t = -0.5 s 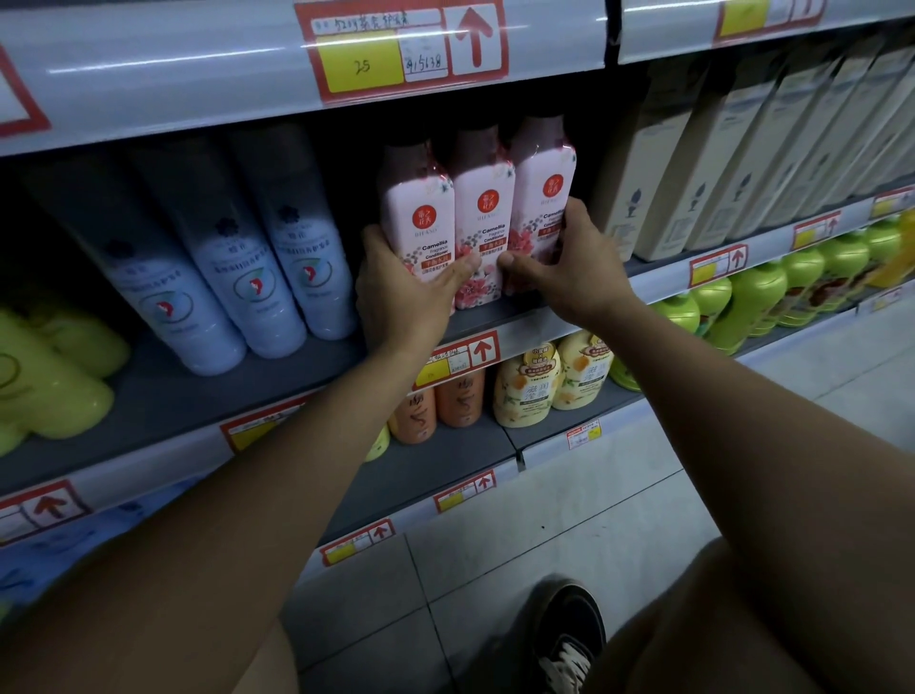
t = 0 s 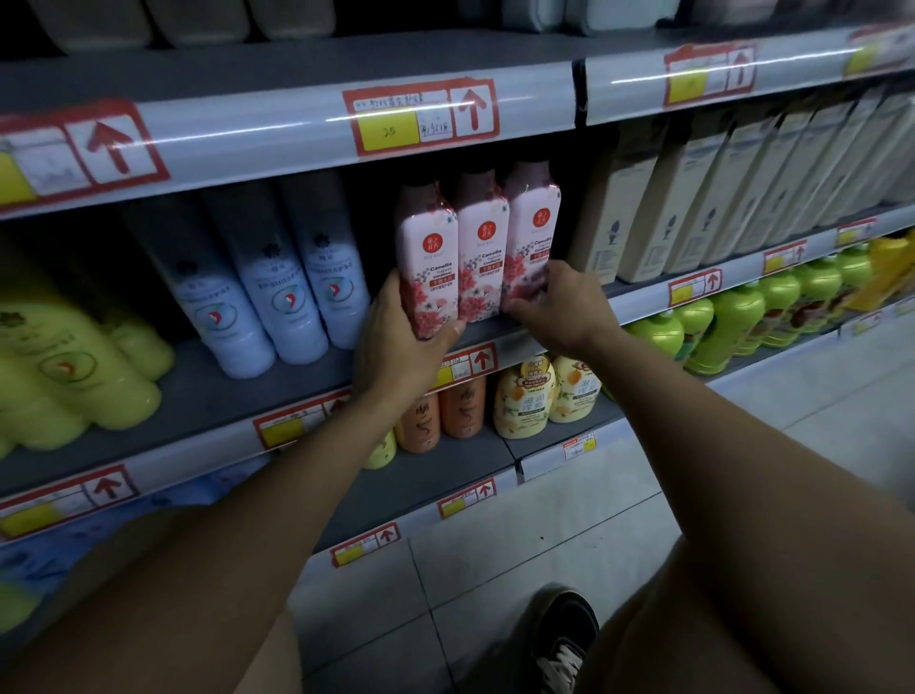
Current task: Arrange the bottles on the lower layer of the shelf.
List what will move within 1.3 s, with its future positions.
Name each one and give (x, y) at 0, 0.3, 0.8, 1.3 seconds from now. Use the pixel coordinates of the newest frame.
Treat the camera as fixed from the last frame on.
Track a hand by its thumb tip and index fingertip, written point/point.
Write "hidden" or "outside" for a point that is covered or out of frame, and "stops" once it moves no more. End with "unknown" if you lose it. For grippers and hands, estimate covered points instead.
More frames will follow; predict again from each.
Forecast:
left hand: (464, 321)/(411, 267) (431, 356)/(398, 305) (332, 444)/(330, 425) (387, 499)/(371, 502)
right hand: (506, 301)/(530, 287) (464, 340)/(476, 328) (413, 460)/(439, 437) (434, 499)/(454, 476)

